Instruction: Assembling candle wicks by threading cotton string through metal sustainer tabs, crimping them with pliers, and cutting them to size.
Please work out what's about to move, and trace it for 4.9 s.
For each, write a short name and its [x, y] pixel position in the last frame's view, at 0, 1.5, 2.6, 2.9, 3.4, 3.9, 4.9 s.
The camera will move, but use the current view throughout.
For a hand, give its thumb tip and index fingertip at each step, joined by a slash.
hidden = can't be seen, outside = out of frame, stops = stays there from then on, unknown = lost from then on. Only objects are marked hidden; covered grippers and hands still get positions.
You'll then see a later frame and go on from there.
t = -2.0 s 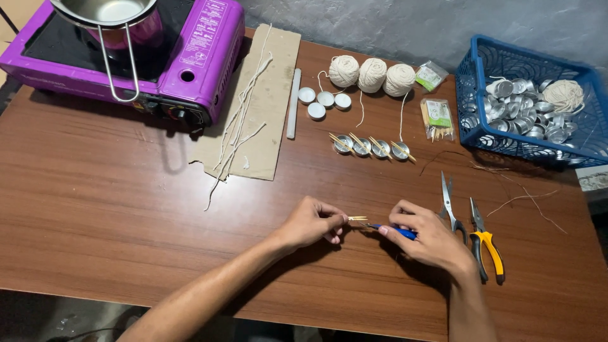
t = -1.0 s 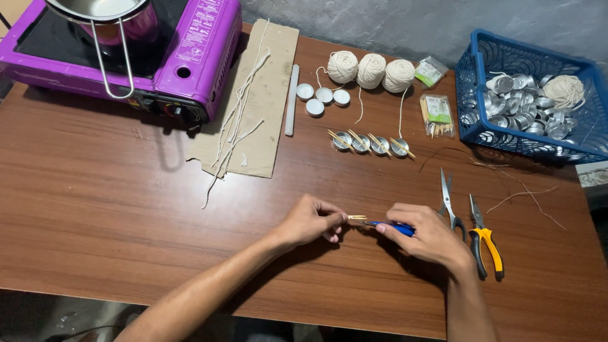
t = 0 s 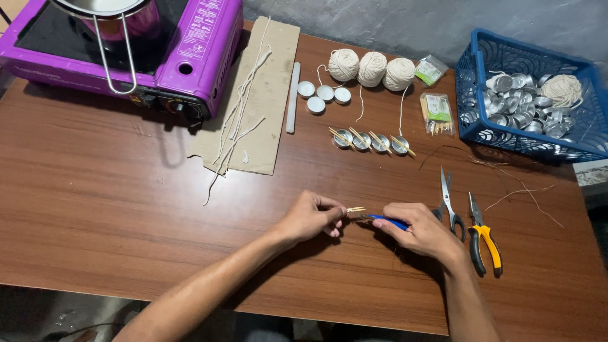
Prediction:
blue-handled wire cutters: [386, 221] [526, 175] [493, 172] [498, 182] stops
yellow and black needle-nose pliers: [480, 231] [480, 231] [480, 231] [484, 228] [481, 232] [479, 242] [375, 207]
right hand: [376, 220]/[394, 230] [523, 168]/[512, 189] [486, 183]/[498, 180] [476, 220]/[493, 224] [473, 232]/[489, 225] [493, 247]/[468, 226] [362, 218]/[367, 198]

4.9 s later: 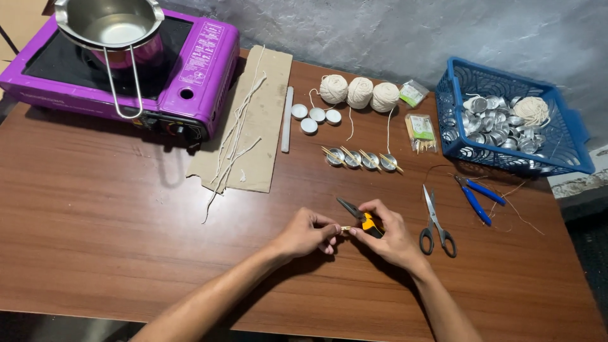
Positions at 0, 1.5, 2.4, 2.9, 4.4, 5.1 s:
wire-bound pair of toothpicks: [345, 229] [346, 230] [347, 235] [348, 229] [341, 197] [345, 203]
yellow and black needle-nose pliers: [367, 221] [365, 229] [354, 245] [361, 243] [369, 232] [361, 234]
left hand: [338, 230]/[344, 229] [339, 231]/[342, 233] [340, 237]/[344, 236] [338, 232]/[343, 230] [332, 203]/[338, 199] [337, 208]/[343, 207]
right hand: [354, 233]/[358, 213] [353, 237]/[356, 218] [356, 248]/[351, 243] [359, 239]/[359, 231] [366, 239]/[369, 250] [358, 242]/[377, 253]

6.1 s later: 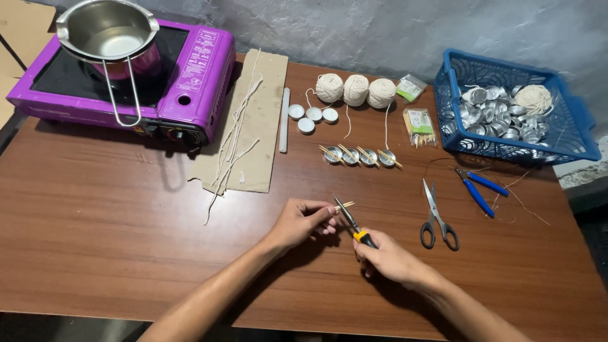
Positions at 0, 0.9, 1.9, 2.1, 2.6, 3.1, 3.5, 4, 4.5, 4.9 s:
wire-bound pair of toothpicks: [343, 206] [342, 219] [334, 220] [333, 221] [332, 223] [335, 226] stops
yellow and black needle-nose pliers: [361, 236] [360, 246] [394, 233] [404, 222] [377, 221] [372, 224] stops
left hand: [336, 209]/[344, 212] [332, 222]/[339, 227] [325, 222]/[330, 229] [326, 222]/[329, 230] [325, 222]/[327, 227] [326, 226]/[329, 229] [327, 226]/[330, 229] [329, 226]/[331, 234] stops
right hand: [354, 245]/[360, 250] [361, 267]/[365, 262] [390, 242]/[374, 227] [402, 235]/[392, 197] [384, 225]/[363, 208] [378, 229]/[360, 215] [377, 229]/[360, 216] [379, 233]/[360, 215] [382, 231]/[377, 204] [386, 233]/[375, 212]

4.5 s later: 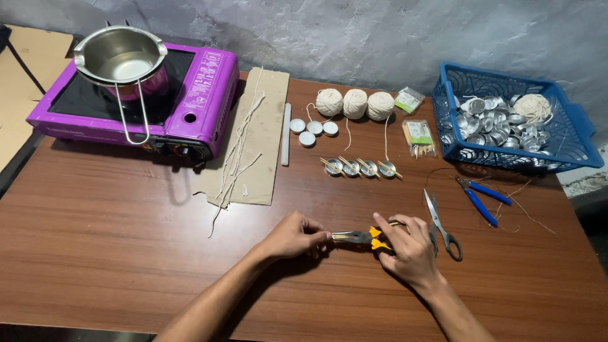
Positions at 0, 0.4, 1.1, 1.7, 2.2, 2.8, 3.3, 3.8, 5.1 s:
wire-bound pair of toothpicks: [337, 237] [338, 240] [339, 239] [339, 241] [340, 241] [339, 242] [340, 241] [339, 240] [352, 247]
yellow and black needle-nose pliers: [374, 238] [375, 239] [375, 238] [375, 241] [377, 242] [376, 242] [376, 243] [377, 240] [365, 228]
left hand: [331, 236]/[334, 245] [332, 237]/[332, 250] [333, 238]/[335, 247] [329, 241]/[334, 244] [330, 244]/[336, 247] [329, 244]/[336, 244] [330, 243]/[336, 245] [329, 238]/[331, 250] [344, 247]/[348, 250]
right hand: [385, 242]/[379, 215] [388, 244]/[376, 223] [387, 243]/[379, 223] [382, 241]/[377, 224] [383, 242]/[378, 230] [382, 240]/[379, 232] [383, 241]/[379, 232] [383, 241]/[384, 236] [355, 247]/[365, 251]

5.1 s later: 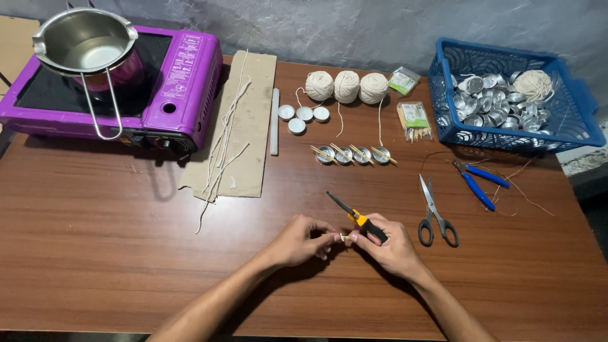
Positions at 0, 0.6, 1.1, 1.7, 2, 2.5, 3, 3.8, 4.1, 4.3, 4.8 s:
wire-bound pair of toothpicks: [345, 237] [346, 238] [329, 223] [330, 226] [330, 227] [331, 227] [333, 230] stops
yellow and black needle-nose pliers: [358, 218] [362, 215] [378, 220] [370, 226] [371, 227] [372, 227] stops
left hand: [337, 237]/[341, 240] [339, 239]/[342, 239] [318, 224]/[321, 226] [319, 226]/[324, 228] [319, 227]/[323, 228] [321, 228]/[325, 230] [323, 230]/[326, 232] stops
right hand: [348, 237]/[359, 241] [347, 237]/[361, 241] [371, 235]/[391, 231] [366, 238]/[384, 237] [367, 238]/[384, 239] [368, 239]/[388, 241] [363, 243]/[374, 210] [365, 238]/[377, 217] stops

